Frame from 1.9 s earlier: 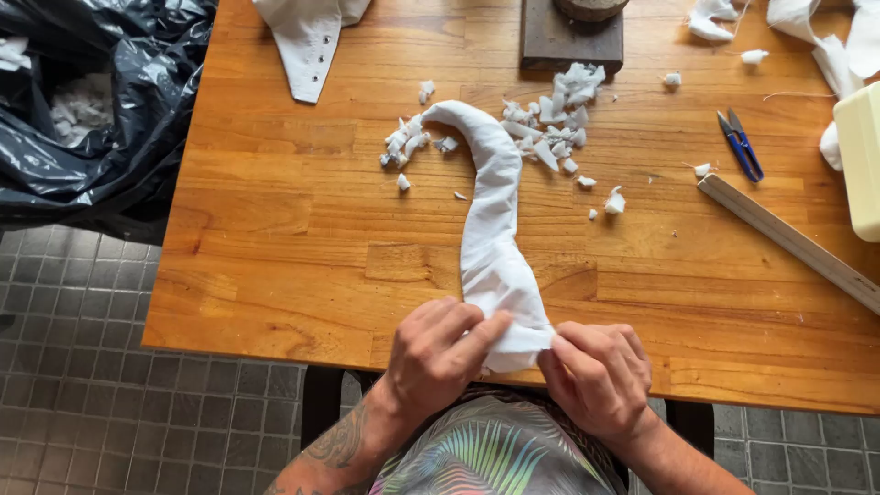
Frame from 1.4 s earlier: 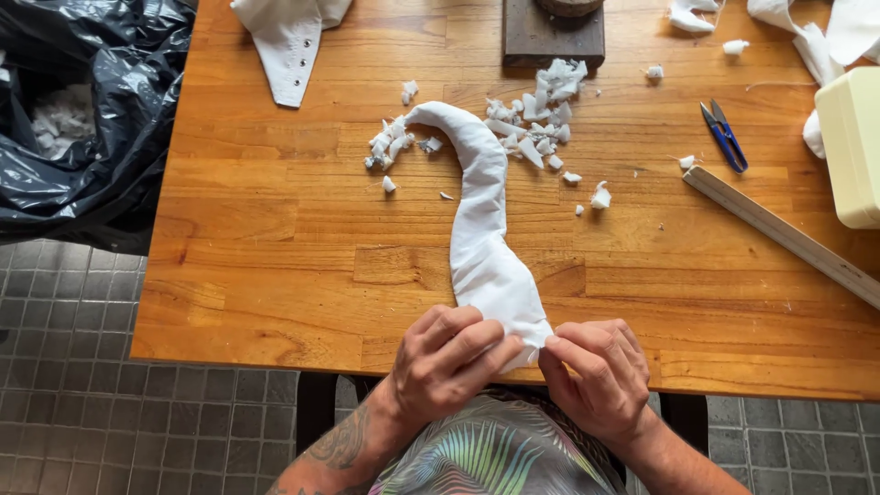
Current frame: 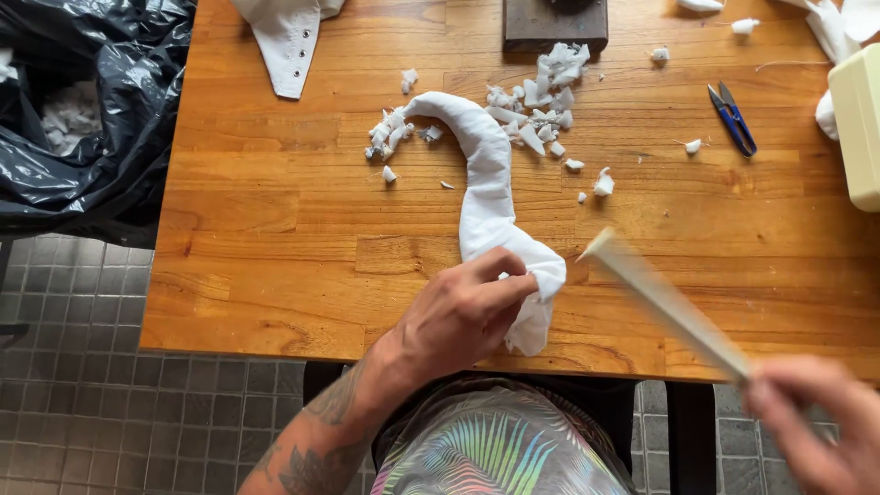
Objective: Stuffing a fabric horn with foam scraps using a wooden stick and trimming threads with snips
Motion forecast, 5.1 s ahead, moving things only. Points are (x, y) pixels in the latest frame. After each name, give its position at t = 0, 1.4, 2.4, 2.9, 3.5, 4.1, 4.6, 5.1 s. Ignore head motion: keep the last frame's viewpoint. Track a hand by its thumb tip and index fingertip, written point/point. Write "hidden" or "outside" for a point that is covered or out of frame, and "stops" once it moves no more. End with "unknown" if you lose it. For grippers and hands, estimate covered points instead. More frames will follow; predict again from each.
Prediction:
white fabric horn: (488, 220) (546, 214) (508, 223) (540, 235) (592, 270) (483, 216) (482, 215) (505, 238)
long wooden stick: (694, 327) (711, 405) (628, 354) (655, 361) (690, 370) (620, 321) (613, 316) (646, 324)
left hand: (522, 296)/(537, 285) (570, 281)/(600, 257) (568, 306)/(604, 280) (598, 371)/(641, 349) (587, 301)/(595, 232) (581, 310)/(597, 257) (587, 289)/(598, 243) (625, 312)/(647, 269)
right hand: (757, 393)/(748, 369) (783, 472)/(772, 438) (674, 401)/(662, 368) (620, 337)/(630, 351) (676, 375)/(667, 345) (664, 364)/(649, 339) (640, 347)/(634, 335) (607, 317)/(607, 320)

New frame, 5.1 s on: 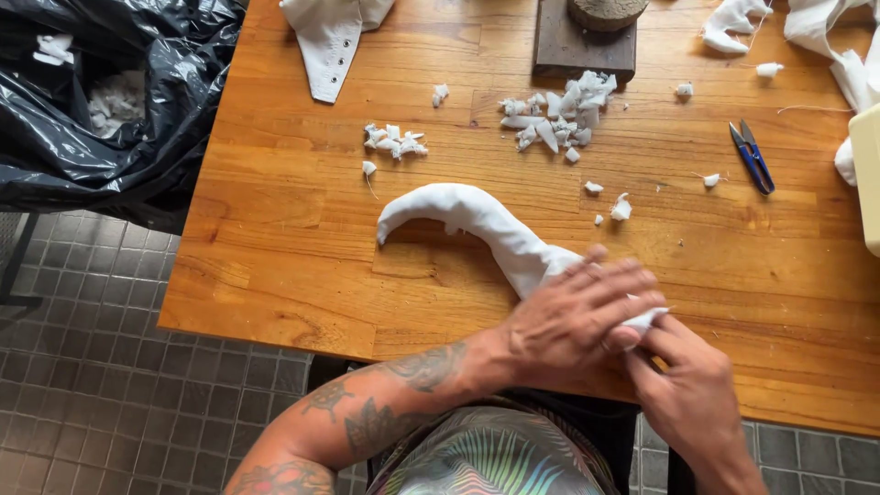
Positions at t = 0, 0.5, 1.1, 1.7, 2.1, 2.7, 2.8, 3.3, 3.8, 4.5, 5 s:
white fabric horn: (523, 254) (551, 271) (483, 215) (494, 212) (482, 194) (516, 217) (513, 203) (563, 267) (523, 214) (541, 217) (551, 230)
long wooden stick: (655, 351) (686, 362) (636, 327) (595, 335) (597, 323) (600, 316) (615, 332) (635, 354) (616, 336) (617, 338) (634, 345)
left hand: (636, 337)/(660, 297) (546, 273)/(550, 242) (576, 292)/(586, 241) (584, 305)/(604, 248) (564, 276)/(568, 232) (598, 275)/(609, 258) (593, 280)/(601, 237) (568, 267)/(557, 229) (596, 277)/(594, 269) (518, 213)/(484, 192) (552, 247)/(542, 267)
right hand: (617, 341)/(616, 344) (748, 410)/(738, 389) (604, 316)/(600, 312) (577, 317)/(571, 298) (597, 333)/(600, 320) (589, 294)/(586, 303) (595, 313)/(594, 313) (663, 383)/(666, 375) (624, 350)/(626, 335) (627, 346)/(625, 337) (615, 327)/(613, 320)

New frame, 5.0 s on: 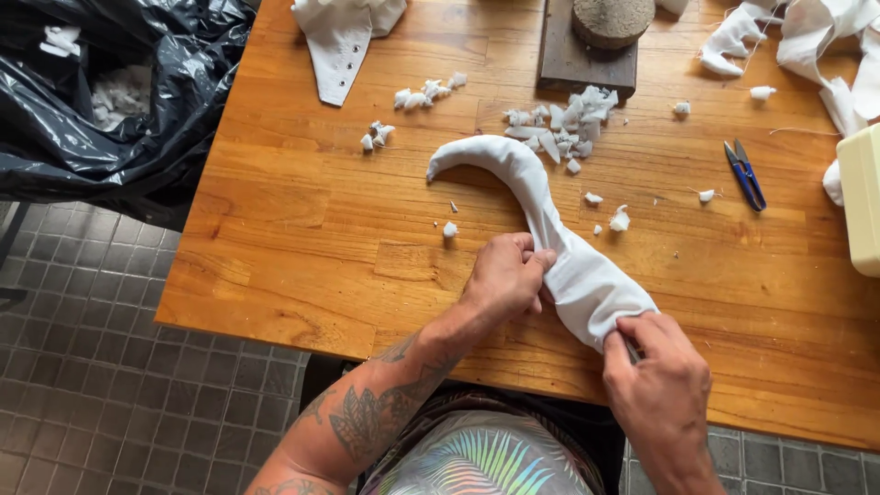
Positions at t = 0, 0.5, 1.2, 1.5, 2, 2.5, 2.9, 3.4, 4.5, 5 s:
white fabric horn: (553, 237) (556, 234) (560, 243) (559, 247) (548, 277) (536, 224) (541, 261) (538, 281) (559, 263) (539, 268)
long wooden stick: (631, 351) (619, 361) (632, 370) (637, 374) (646, 381) (640, 382) (642, 391) (627, 395) hidden hidden
left hand: (552, 254)/(543, 273) (542, 224)/(528, 226) (554, 238)/(555, 249) (561, 249)/(566, 181) (501, 176)/(523, 213) (588, 215)/(564, 269) (484, 188)/(532, 181) (482, 204)/(535, 207) (514, 219)/(573, 180) (492, 179)/(544, 180)
right hand: (613, 333)/(611, 326) (627, 350)/(627, 346) (615, 324)/(612, 331) (629, 351)/(629, 354) (623, 354)/(634, 367) (624, 345)/(622, 348) (626, 358)/(626, 358) (601, 364)/(610, 380) (608, 361)/(626, 382) (608, 378)/(623, 386)

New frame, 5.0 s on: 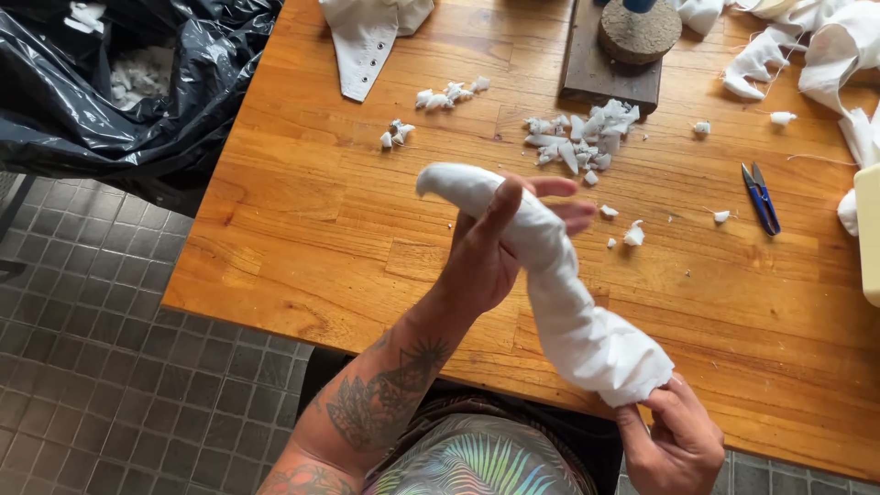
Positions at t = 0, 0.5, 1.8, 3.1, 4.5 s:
white fabric horn: (553, 275) (565, 313) (538, 284) (536, 257) (506, 275)
long wooden stick: hidden (603, 428) hidden (632, 412) (755, 317)
left hand: (516, 183)/(565, 188) (567, 226)/(558, 213) (484, 196)/(513, 179) (492, 177)/(509, 160) (449, 214)/(489, 157)
right hand: (612, 389)/(627, 398) (593, 390)/(606, 405) (587, 397)/(596, 361) (624, 392)/(623, 353) (538, 286)/(564, 221)

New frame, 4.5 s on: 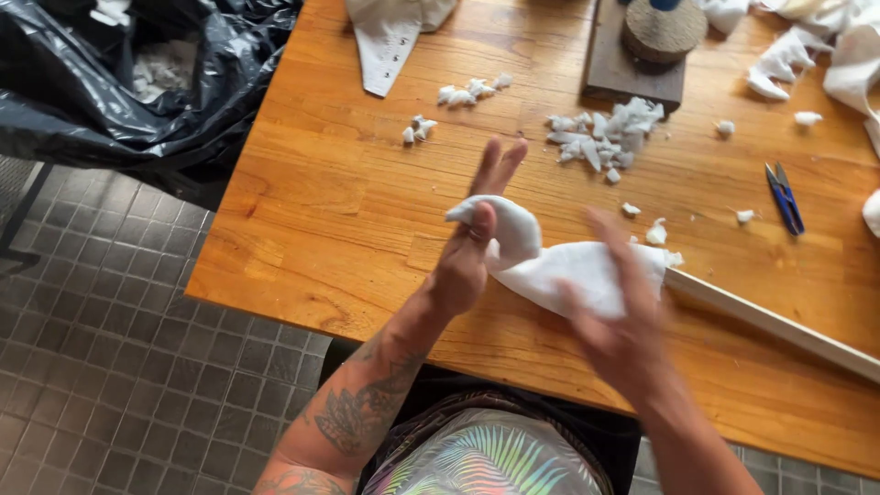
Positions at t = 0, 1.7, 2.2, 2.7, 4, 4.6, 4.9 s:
white fabric horn: (536, 272) (535, 263) (530, 259) (535, 251) (529, 260) stops
left hand: (483, 210)/(521, 154) (490, 251)/(481, 273) unknown
right hand: (564, 285)/(593, 220) (518, 240)/(529, 204) (513, 236)/(526, 199) (517, 232)/(534, 193) (534, 229)/(540, 196) (529, 217)/(538, 199) (530, 221)/(539, 199)

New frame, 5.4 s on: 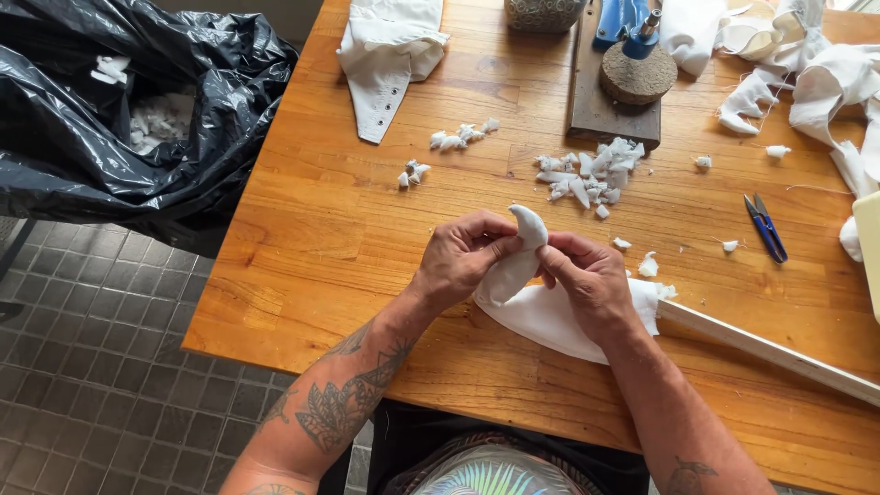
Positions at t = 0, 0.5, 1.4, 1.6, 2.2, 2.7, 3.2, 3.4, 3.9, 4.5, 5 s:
white fabric horn: (520, 300) (527, 292) (530, 294) (526, 293) (531, 299) (530, 288) (525, 305) (520, 307) (521, 315) (540, 325) (543, 328)
left hand: (523, 242)/(522, 231) (527, 241)/(523, 227) (530, 244)/(532, 236) (521, 236)/(520, 234) (535, 249)/(530, 244) (536, 243)/(529, 230) (531, 241)/(527, 232) (526, 235)/(524, 234) (530, 240)/(525, 243) (532, 241)/(530, 241) (535, 248)/(531, 251)
right hand: (536, 253)/(535, 243) (545, 241)/(549, 237) (538, 249)/(541, 245) (530, 253)/(533, 249) (544, 242)/(544, 238) (533, 236)/(539, 224) (538, 244)/(541, 239) (533, 247)/(537, 243) (540, 241)/(540, 234) (542, 244)/(545, 237) (537, 250)/(539, 250)

